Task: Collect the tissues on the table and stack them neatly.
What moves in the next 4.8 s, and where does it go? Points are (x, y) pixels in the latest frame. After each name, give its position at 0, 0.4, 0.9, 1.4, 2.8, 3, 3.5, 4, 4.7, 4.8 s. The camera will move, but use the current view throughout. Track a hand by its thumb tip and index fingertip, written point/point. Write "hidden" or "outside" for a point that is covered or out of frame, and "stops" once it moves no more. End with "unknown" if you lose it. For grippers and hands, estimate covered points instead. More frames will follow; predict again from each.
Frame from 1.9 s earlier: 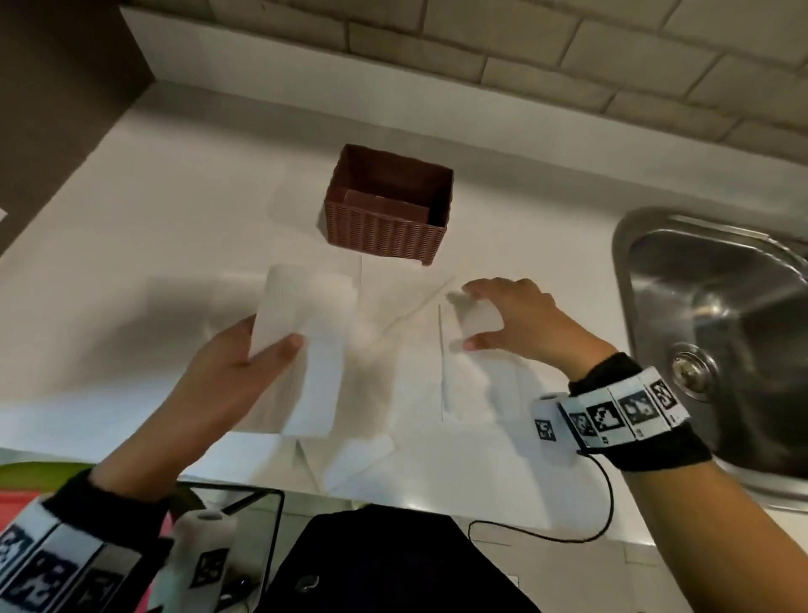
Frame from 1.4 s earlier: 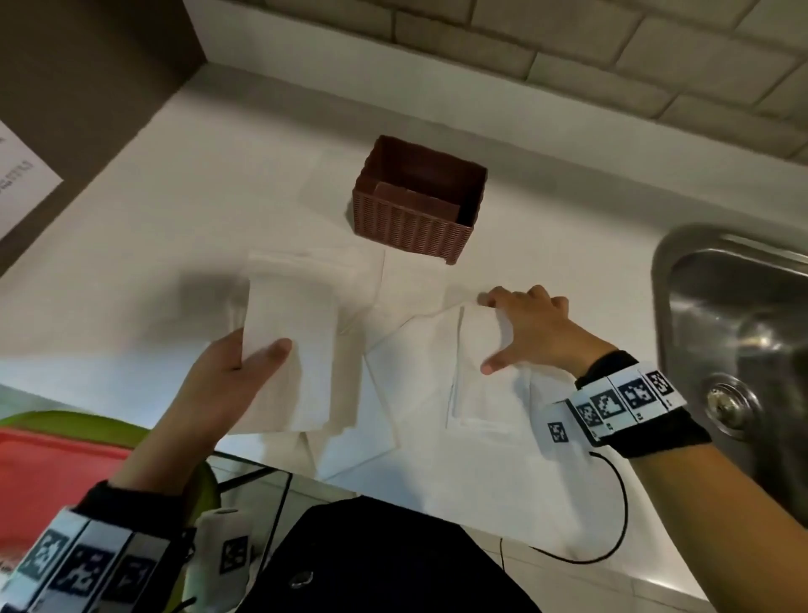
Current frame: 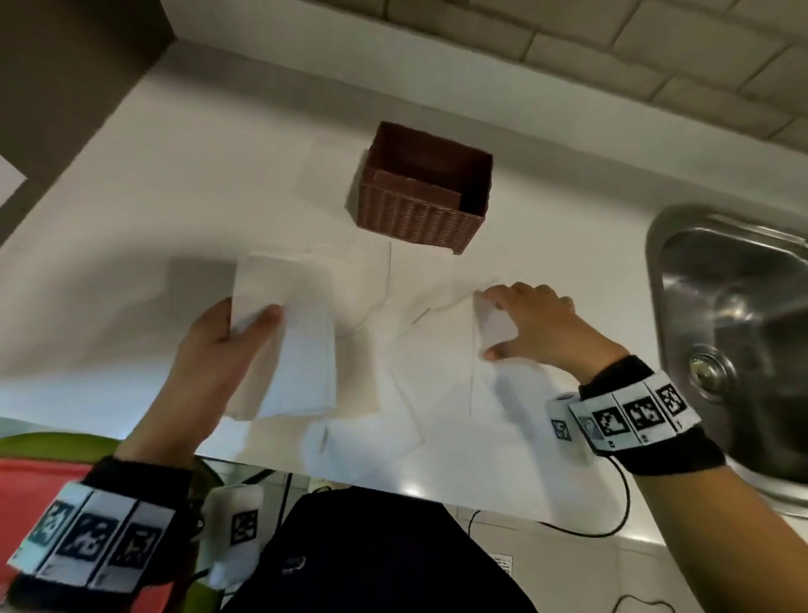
gathered stack of white tissues: (285, 336) (219, 336) (139, 383) (115, 407) (80, 395) (177, 356) (293, 340) (238, 350) (198, 366) (201, 363)
white folded tissue: (508, 360) (499, 362) (384, 394) (387, 401) (302, 387) (286, 354) hidden hidden hidden hidden
white folded tissue: (372, 411) (372, 411) (372, 411) (372, 411) (218, 411) hidden hidden hidden hidden hidden
white folded tissue: (432, 360) (432, 360) hidden hidden hidden hidden hidden (386, 374) (398, 358) (393, 365)
left hand: (276, 305)/(280, 302) (200, 305)/(207, 298) (106, 355)/(119, 351) (75, 380)/(91, 379) (38, 376)/(44, 372) (164, 324)/(190, 332) (268, 304)/(275, 294) (217, 315)/(226, 302) (167, 334)/(171, 320) (175, 331)/(179, 317)
right hand: (485, 355)/(485, 296) (508, 358)/(513, 338) (337, 373)/(348, 362) (336, 402)/(309, 360) (222, 380)/(217, 368) (205, 322)/(216, 305) (312, 300)/(358, 255) (398, 393)/(373, 335) (429, 335)/(428, 311) (420, 347)/(426, 322)

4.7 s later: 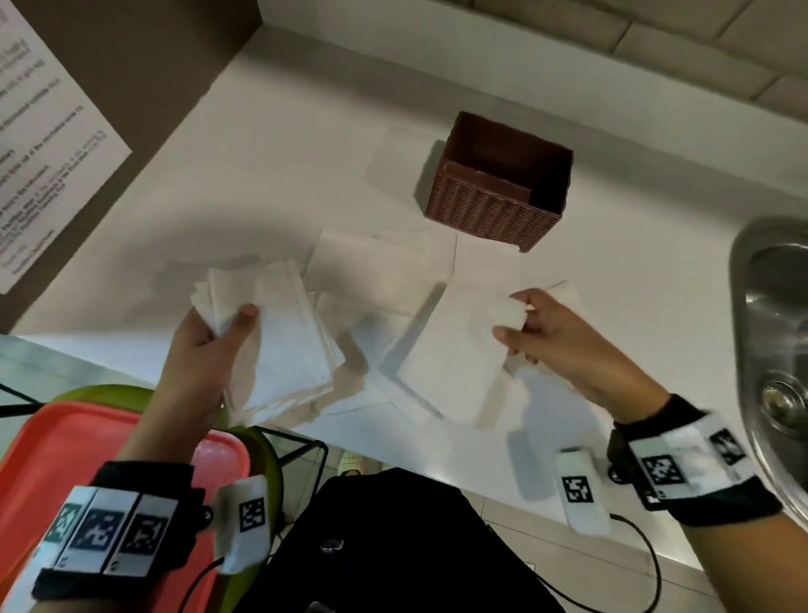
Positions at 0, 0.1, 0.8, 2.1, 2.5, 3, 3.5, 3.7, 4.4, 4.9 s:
gathered stack of white tissues: (271, 339) (274, 337) (268, 346) (289, 332) (268, 340) (280, 337) (302, 344) (310, 340) (376, 307) (400, 310)
white folded tissue: (462, 351) (454, 357) (434, 362) (540, 337) (543, 317) (550, 318) (477, 289) (477, 288) (478, 323) hidden
left hand: (248, 306)/(251, 294) (255, 304)/(258, 291) (248, 312)/(251, 301) (268, 297)/(273, 287) (245, 309)/(249, 299) (256, 304)/(258, 290) (279, 308)/(278, 298) (294, 303)/(289, 293) (372, 270)/(378, 270) (390, 256)/(384, 251)
right hand: (495, 331)/(495, 307) (483, 342)/(488, 318) (481, 332)/(475, 334) (553, 310)/(576, 295) (563, 284)/(582, 280) (555, 310)/(551, 276) (469, 276)/(471, 231) (466, 288)/(487, 242) (469, 280)/(442, 247) (382, 255)/(384, 217)

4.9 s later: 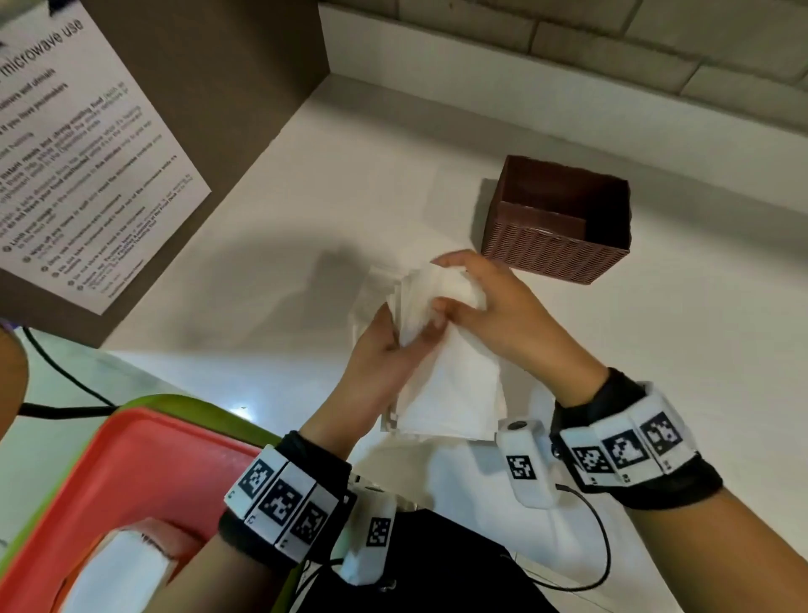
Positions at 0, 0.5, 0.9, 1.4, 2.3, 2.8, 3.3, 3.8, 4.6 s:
gathered stack of white tissues: (444, 354) (388, 355) (247, 381) (259, 397) (291, 385) (285, 387) (272, 393) (264, 396) (247, 395)
white folded tissue: (409, 307) (409, 307) (409, 307) (409, 307) (409, 307) (409, 307) (421, 310) (425, 319) (388, 381)
white folded tissue: (471, 320) (471, 320) (471, 320) (471, 329) (471, 347) (471, 355) (464, 362) stops
left hand: (438, 303)/(432, 293) (369, 322)/(360, 307) (221, 355)/(226, 354) (236, 372)/(242, 373) (269, 358)/(270, 356) (263, 360)/(264, 356) (251, 366)/(255, 368) (240, 367)/(241, 384) (224, 365)/(223, 377)
right hand: (430, 299)/(433, 261) (440, 310)/(435, 309) (427, 350)/(409, 323) (390, 331)/(368, 258) (470, 351)/(485, 282) (460, 339)/(454, 304) (383, 276)/(363, 283) (395, 313)/(381, 290) (373, 362)/(377, 327)

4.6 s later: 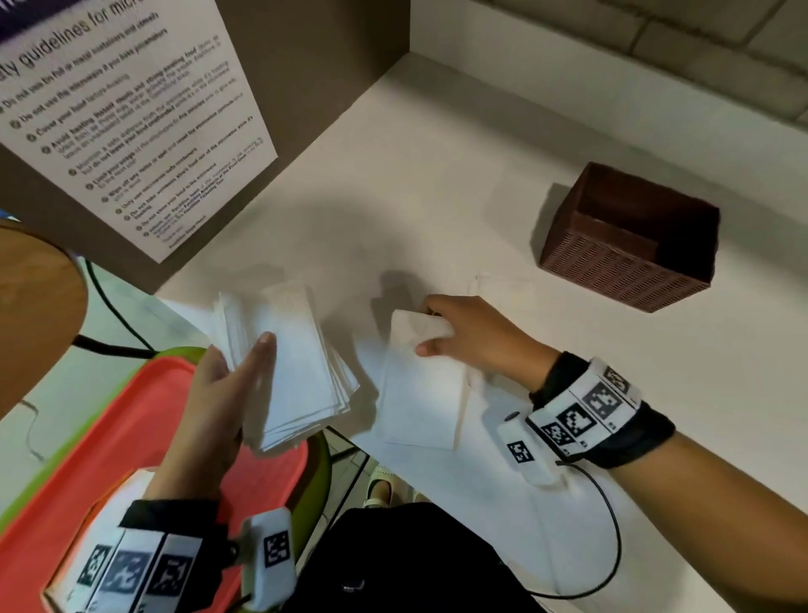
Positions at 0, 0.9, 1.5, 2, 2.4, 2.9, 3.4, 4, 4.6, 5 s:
gathered stack of white tissues: (288, 367) (363, 353) (432, 323) (550, 369) (562, 375) (572, 350) (561, 365) (555, 406) (540, 360) (570, 344)
white folded tissue: (423, 377) (521, 321) (566, 384) hidden hidden hidden hidden hidden hidden hidden
left hand: (271, 333)/(267, 345) (351, 320)/(348, 312) (435, 297)/(426, 278) (527, 297)/(542, 298) (579, 337)/(537, 292) (574, 384)/(559, 314) (564, 288)/(547, 260) (547, 301)/(559, 310) (535, 293)/(501, 261) (559, 328)/(534, 309)
right hand: (414, 356)/(422, 320) (502, 307)/(499, 264) (524, 387)/(517, 339) (561, 340)/(597, 333) (552, 304)/(611, 228) (597, 364)/(584, 320) (599, 330)/(646, 288) (601, 331)/(593, 291) (580, 352)/(567, 347) (607, 345)/(591, 342)

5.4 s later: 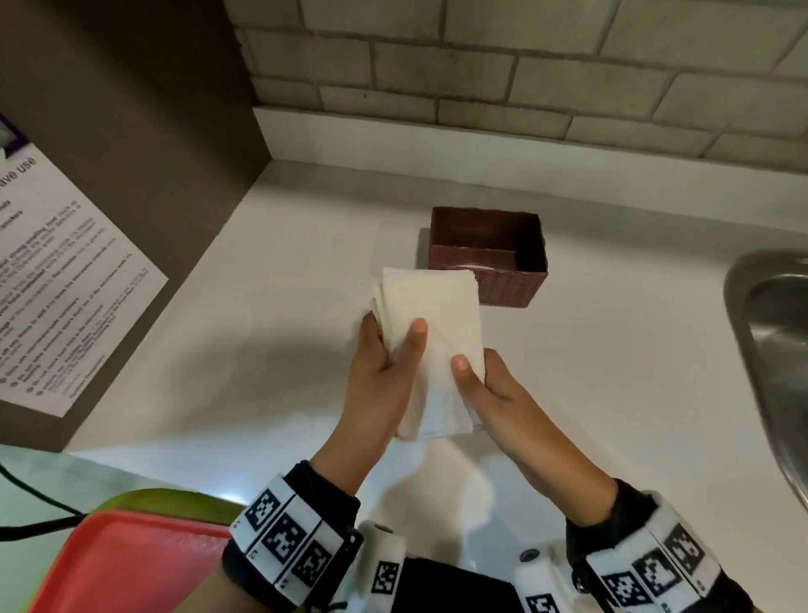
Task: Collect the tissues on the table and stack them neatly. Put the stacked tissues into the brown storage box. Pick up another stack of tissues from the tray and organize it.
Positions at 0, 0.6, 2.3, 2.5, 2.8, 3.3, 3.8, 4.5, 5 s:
gathered stack of white tissues: (432, 348) (455, 352) (484, 256) (486, 259) (487, 256) (478, 250) stops
left hand: (426, 321)/(409, 309) (465, 375)/(450, 350) (456, 252)/(458, 244) (454, 259)/(455, 254) (462, 249)/(457, 263) (416, 264)/(421, 250) outside outside outside
right hand: (456, 355)/(445, 347) (444, 371)/(451, 346) (510, 253)/(501, 237) (509, 263)/(504, 249) (514, 258)/(513, 252) (485, 246)/(491, 212) (234, 606)/(219, 583) outside outside

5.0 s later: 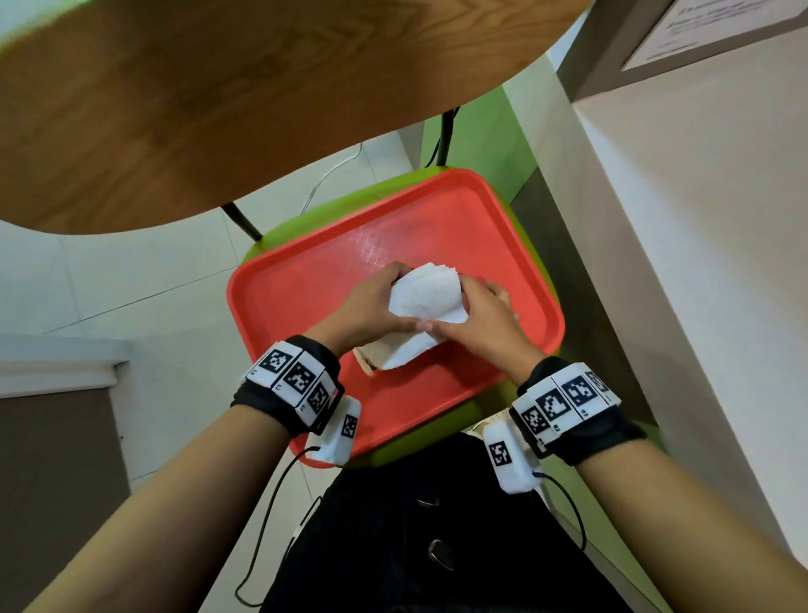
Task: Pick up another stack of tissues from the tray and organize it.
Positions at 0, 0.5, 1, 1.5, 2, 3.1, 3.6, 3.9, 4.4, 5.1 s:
thick stack of white tissues: (423, 303) (423, 309) (420, 311) (426, 313) (420, 293) outside outside outside outside outside
left hand: (428, 324)/(415, 281) (422, 332)/(425, 287) (418, 336)/(419, 283) (412, 344)/(428, 282) (409, 310)/(400, 284) (774, 195)/(755, 162) outside outside outside outside
right hand: (424, 319)/(446, 273) (414, 333)/(432, 280) (419, 332)/(437, 283) (431, 337)/(442, 294) (441, 310)/(446, 282) (759, 314)/(738, 249) outside outside outside outside

